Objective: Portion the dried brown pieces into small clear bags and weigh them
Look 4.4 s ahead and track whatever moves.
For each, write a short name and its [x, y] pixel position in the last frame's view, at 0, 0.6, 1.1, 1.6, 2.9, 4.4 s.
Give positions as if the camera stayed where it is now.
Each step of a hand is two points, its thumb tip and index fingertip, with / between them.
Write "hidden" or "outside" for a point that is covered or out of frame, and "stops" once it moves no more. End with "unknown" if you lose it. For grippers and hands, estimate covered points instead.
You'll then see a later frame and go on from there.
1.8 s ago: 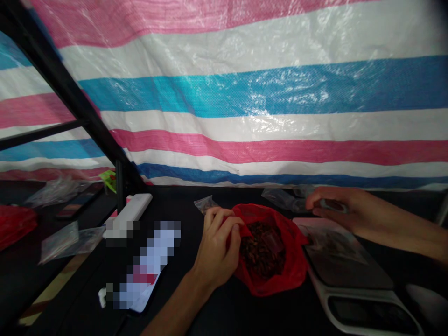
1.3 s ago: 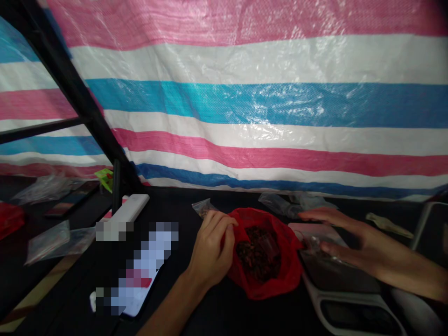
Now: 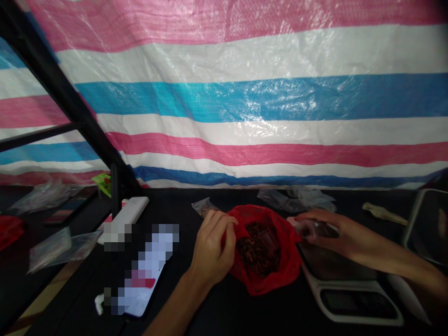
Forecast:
small clear zip bag of brown pieces: [318, 230] [289, 238] [285, 241] [325, 233] [321, 232] [263, 250]
left hand: [231, 223]/[240, 228] [231, 223]/[239, 229] [231, 224]/[239, 229] [230, 224]/[239, 230] [227, 233]/[240, 232] [260, 240]/[265, 241]
right hand: [307, 233]/[293, 216] [283, 240]/[266, 209] [282, 243]/[262, 215] [318, 240]/[305, 206] [310, 238]/[299, 207] [274, 236]/[274, 223]

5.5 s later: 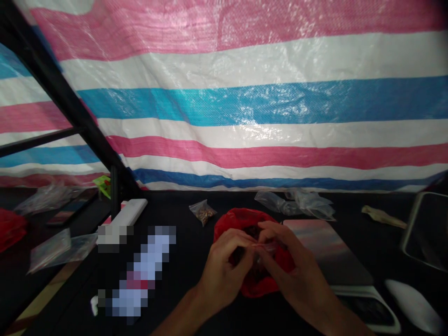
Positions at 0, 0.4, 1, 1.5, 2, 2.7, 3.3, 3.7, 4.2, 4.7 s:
small clear zip bag of brown pieces: [261, 256] [203, 212] stops
small clear zip bag: hidden hidden [301, 189] [237, 233] [207, 222] [223, 230] [216, 230] [216, 227] [234, 236] [240, 246]
small clear plastic cup: [263, 242] [263, 242] [263, 242] [265, 241] [267, 240] hidden hidden hidden [258, 229] [251, 245]
left hand: [255, 246]/[260, 251] [192, 205]/[194, 204] [200, 210]/[196, 197] [242, 235]/[242, 219] [212, 220]/[209, 203] [234, 234]/[232, 215] [234, 229]/[228, 214] [225, 219]/[221, 209] [236, 238]/[235, 218] [252, 252]/[250, 225]
right hand: [260, 245]/[259, 231] [296, 216]/[289, 203] [310, 205]/[302, 196] [259, 265]/[241, 247] [269, 244]/[260, 232] [263, 245]/[247, 225] [259, 243]/[249, 225] [258, 248]/[248, 224] [265, 236]/[260, 224] [259, 254]/[243, 231]

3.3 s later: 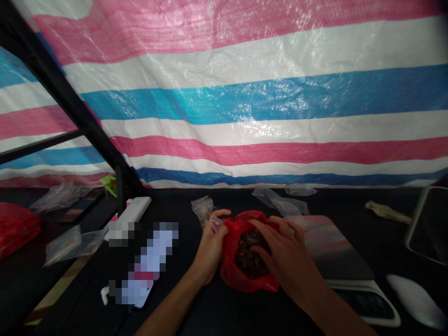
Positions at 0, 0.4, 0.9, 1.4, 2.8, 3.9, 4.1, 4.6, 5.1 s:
small clear zip bag: [216, 226] [216, 223] [233, 231] [240, 241] [235, 235] [242, 245] [242, 246] [233, 241] [225, 229]
small clear plastic cup: hidden hidden [257, 225] [250, 240] hidden [250, 246] [252, 247] [263, 252] [263, 243]
larger empty clear plastic bag: [288, 205] [288, 205] [288, 205] [288, 205] hidden [300, 205] stops
left hand: [234, 225]/[228, 211] [225, 216]/[222, 206] [236, 233]/[235, 214] [251, 247]/[249, 221] [246, 237]/[242, 217] [257, 256]/[255, 226] [256, 256]/[253, 230] [235, 246]/[233, 239] [224, 234]/[224, 228]
right hand: [259, 239]/[249, 221] [259, 244]/[248, 221] [264, 231]/[260, 220] [258, 248]/[242, 226] unknown

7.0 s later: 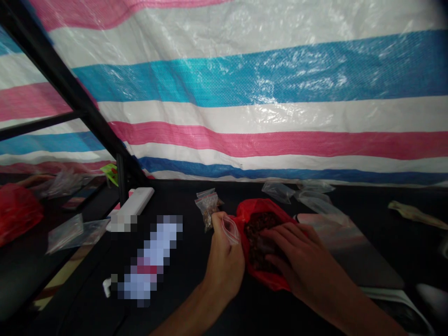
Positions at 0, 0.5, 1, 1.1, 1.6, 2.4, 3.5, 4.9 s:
small clear zip bag: [230, 231] [223, 227] [239, 236] [247, 242] [251, 249] [252, 246] [240, 239] [243, 236]
small clear plastic cup: hidden [261, 241] [269, 228] [271, 231] [260, 250] [257, 244] [272, 254] [262, 233]
left hand: [236, 223]/[234, 224] [232, 215]/[233, 221] [240, 227]/[241, 227] [247, 233]/[248, 231] [262, 247]/[257, 238] [262, 246]/[260, 232] [259, 254]/[249, 220] [246, 239]/[246, 213]
right hand: [272, 249]/[261, 237] [267, 245]/[257, 230] [272, 240]/[268, 219] [273, 242]/[269, 219] [281, 255]/[256, 239] [277, 251]/[255, 246] [281, 254]/[265, 245] [270, 244]/[261, 224]

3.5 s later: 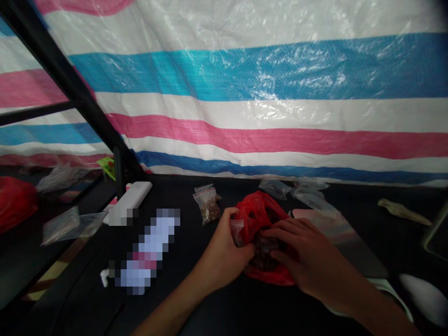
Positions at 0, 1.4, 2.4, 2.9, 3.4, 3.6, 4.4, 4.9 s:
small clear zip bag: [237, 232] [240, 229] [250, 236] [250, 238] [245, 235] [248, 239] [240, 229] [236, 229]
small clear plastic cup: [267, 246] [261, 225] [261, 238] [261, 239] [260, 234] [255, 239] [278, 223] [266, 239]
left hand: [255, 246]/[246, 214] [243, 232]/[244, 207] [253, 245]/[259, 227] [257, 246]/[258, 233] [256, 238]/[253, 232] [258, 239]/[254, 233] [244, 223]/[243, 226] [241, 220]/[239, 221]
right hand: [276, 247]/[261, 238] [267, 236]/[259, 217] [262, 255]/[248, 239] [267, 250]/[254, 243] [268, 247]/[258, 237] [270, 248]/[256, 242] [283, 229]/[273, 217] [291, 281]/[275, 282]

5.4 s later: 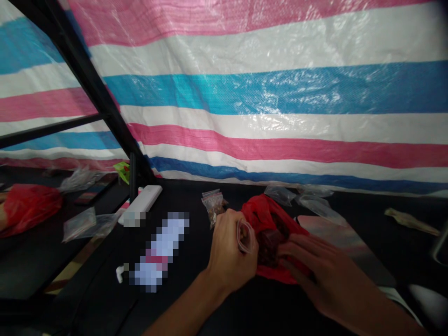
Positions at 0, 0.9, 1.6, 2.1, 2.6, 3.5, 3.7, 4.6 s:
small clear zip bag: [244, 237] [251, 236] [225, 217] [227, 225] [229, 227] [232, 230] [227, 221] [247, 233]
small clear plastic cup: [272, 240] [272, 240] [288, 228] [305, 211] [284, 229] [260, 228] [265, 231] [253, 229]
red plastic bag of dried brown pieces: [274, 239] [274, 239] [267, 231] [270, 224] [267, 228] [263, 235] [261, 236] [269, 233]
left hand: [249, 231]/[249, 230] [257, 240]/[254, 235] [234, 213]/[230, 210] [233, 205]/[229, 204] unknown
right hand: [286, 264]/[276, 261] [293, 242]/[283, 231] [291, 233]/[286, 223] [303, 221]/[300, 208] [288, 228]/[281, 224] [263, 234]/[258, 227] [263, 235]/[258, 230] [269, 240]/[251, 230]

